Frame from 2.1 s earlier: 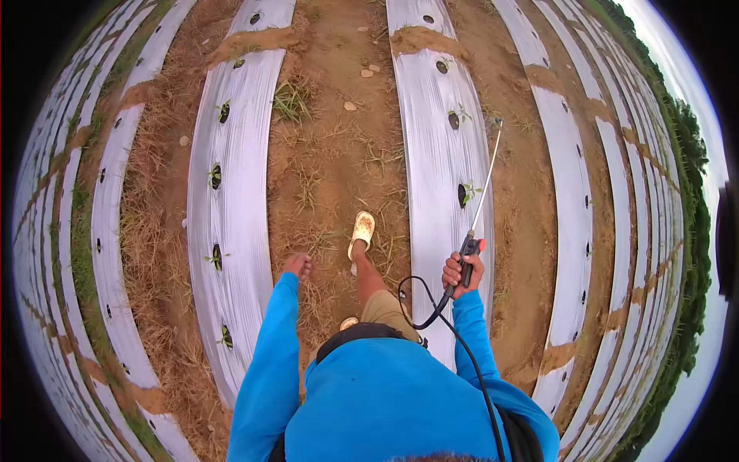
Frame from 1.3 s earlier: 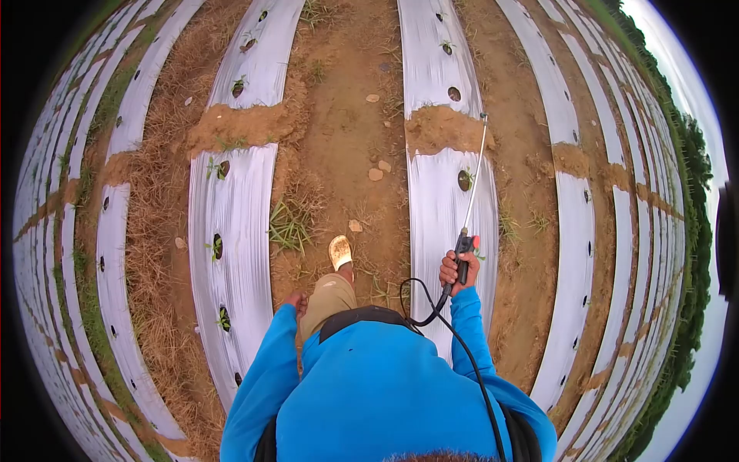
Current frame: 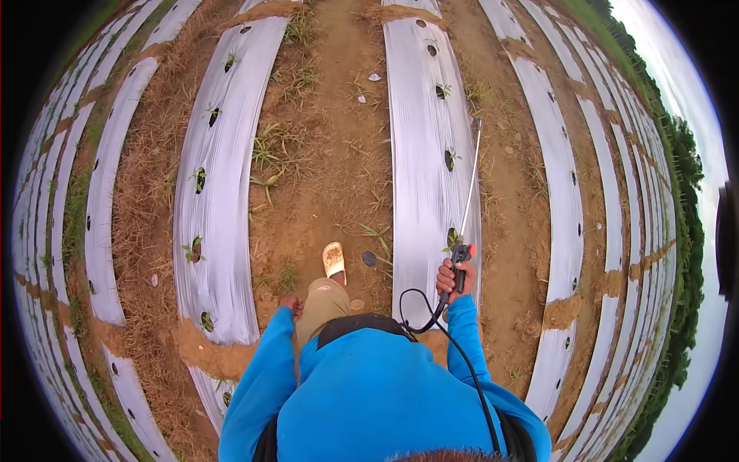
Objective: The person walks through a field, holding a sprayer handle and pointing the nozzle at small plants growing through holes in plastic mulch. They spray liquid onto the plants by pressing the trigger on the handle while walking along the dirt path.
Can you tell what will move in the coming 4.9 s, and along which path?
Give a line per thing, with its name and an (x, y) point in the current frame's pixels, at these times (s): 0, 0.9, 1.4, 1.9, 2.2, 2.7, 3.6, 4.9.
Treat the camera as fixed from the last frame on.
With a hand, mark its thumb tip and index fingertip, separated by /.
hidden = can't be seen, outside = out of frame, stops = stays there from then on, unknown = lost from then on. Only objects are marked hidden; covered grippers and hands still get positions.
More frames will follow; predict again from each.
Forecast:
sprayer wand with black handle: (460, 249) (427, 13) outside outside outside outside outside outside
left hand: (297, 302)/(298, 306) (280, 124)/(279, 131) (309, 27)/(308, 29) outside outside outside outside outside
right hand: (460, 264)/(453, 267) (426, 19)/(421, 20) outside outside outside outside outside outside

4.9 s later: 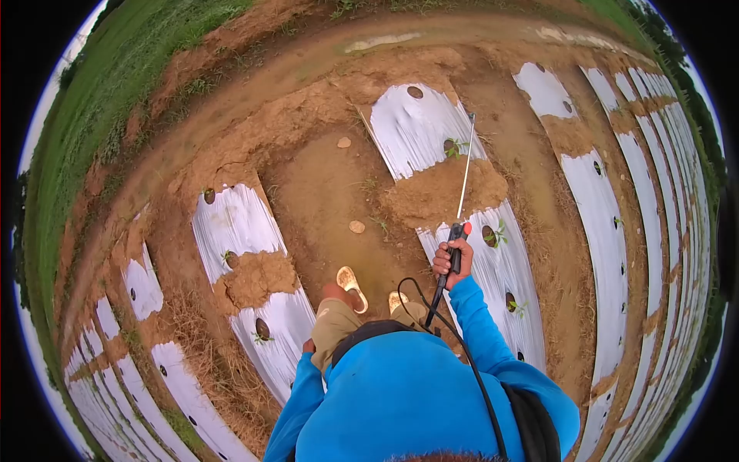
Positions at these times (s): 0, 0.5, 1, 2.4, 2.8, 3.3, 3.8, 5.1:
sprayer wand with black handle: (457, 229) (414, 101) (457, 46) (563, 21) (566, 25) (601, 53) (625, 82) (661, 158)
left hand: (317, 337)/(317, 335) (259, 157)/(262, 162) (289, 101)/(290, 106) outside outside (516, 9)/(515, 9) (585, 37)/(582, 37) (642, 131)/(641, 130)
right hand: (454, 241)/(449, 248) (418, 109)/(409, 114) (447, 48)/(442, 50) (557, 18)/(555, 19) (562, 21)/(560, 21) (597, 48)/(595, 47) (623, 77)/(620, 75) (659, 151)/(658, 149)

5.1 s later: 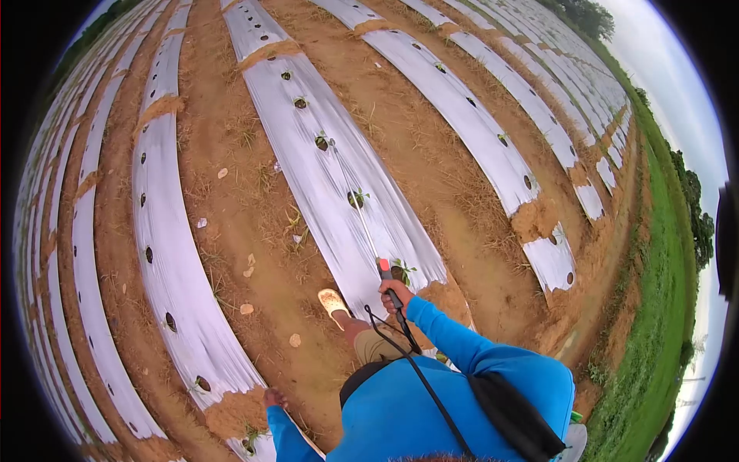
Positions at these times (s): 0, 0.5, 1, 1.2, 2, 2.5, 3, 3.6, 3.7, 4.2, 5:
sprayer wand with black handle: (382, 267) (298, 147) (235, 101) (225, 77) (225, 28) (217, 12) (216, 8) outside outside outside outside
left hand: (273, 388)/(277, 389) (217, 321)/(221, 324) (171, 247)/(174, 250) (142, 170)/(145, 172) (168, 122)/(170, 124) (169, 62)/(171, 63) (171, 76)/(171, 80) (180, 44)/(181, 45) (182, 40)/(183, 41) (183, 28)/(184, 28) (191, 18)/(191, 18)
right hand: (382, 287)/(387, 293) (296, 161)/(299, 166) (233, 109)/(231, 113) (225, 81)/(221, 85) (224, 30)/(224, 33) (217, 13)/(215, 16) (216, 9)/(214, 10) outside/(215, 0) outside outside outside

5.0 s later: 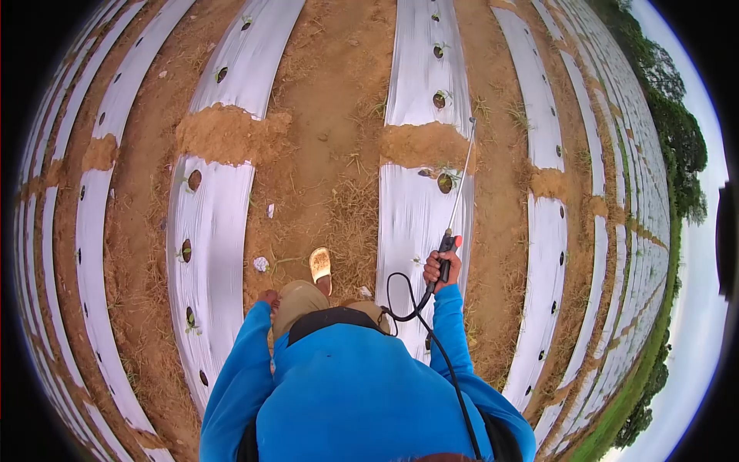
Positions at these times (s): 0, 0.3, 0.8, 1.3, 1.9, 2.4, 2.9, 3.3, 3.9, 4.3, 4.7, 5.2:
sprayer wand with black handle: (447, 240) (449, 161) (451, 49) outside outside outside outside outside outside outside stops
left hand: (279, 295)/(280, 300) (280, 183)/(282, 189) (287, 118)/(287, 127) (303, 44)/(303, 47) outside outside outside outside outside outside outside outside
right hand: (442, 254)/(437, 257) (447, 173)/(442, 177) (448, 55)/(444, 57) outside outside outside outside outside outside outside stops

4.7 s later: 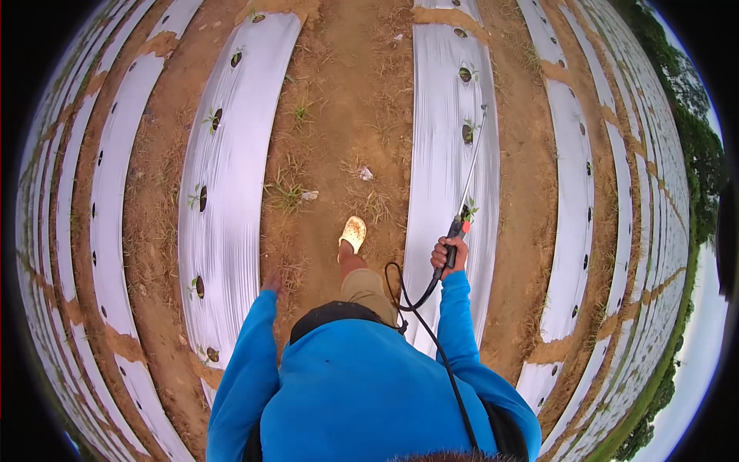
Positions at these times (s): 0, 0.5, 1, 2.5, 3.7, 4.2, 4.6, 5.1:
sprayer wand with black handle: (456, 224) (464, 66) outside outside outside outside outside outside
left hand: (280, 275)/(283, 280) (289, 167)/(291, 171) (323, 35)/(325, 40) outside outside outside outside outside
right hand: (451, 240)/(448, 245) (462, 74)/(460, 80) outside/(448, 3) outside outside outside outside outside

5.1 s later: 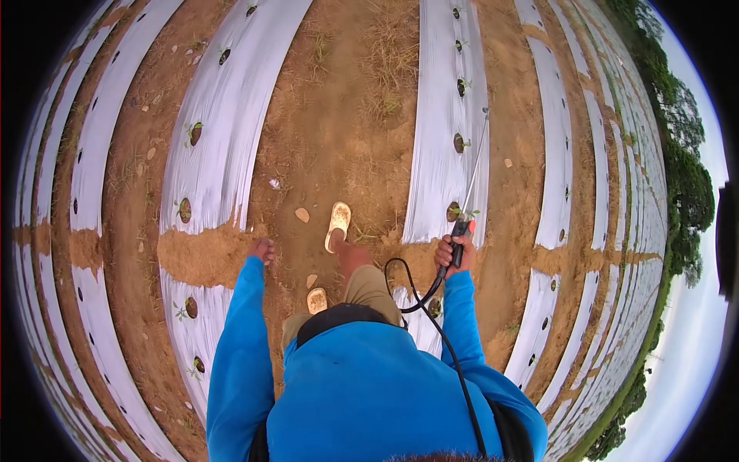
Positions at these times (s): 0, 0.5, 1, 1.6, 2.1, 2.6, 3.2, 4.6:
sprayer wand with black handle: (460, 226) (468, 61) outside outside outside outside outside outside
left hand: (268, 238)/(272, 244) (284, 144)/(285, 150) (327, 46)/(328, 49) outside outside outside outside outside
right hand: (457, 237)/(452, 241) (466, 68)/(463, 72) (465, 2)/(463, 5) outside outside outside outside outside

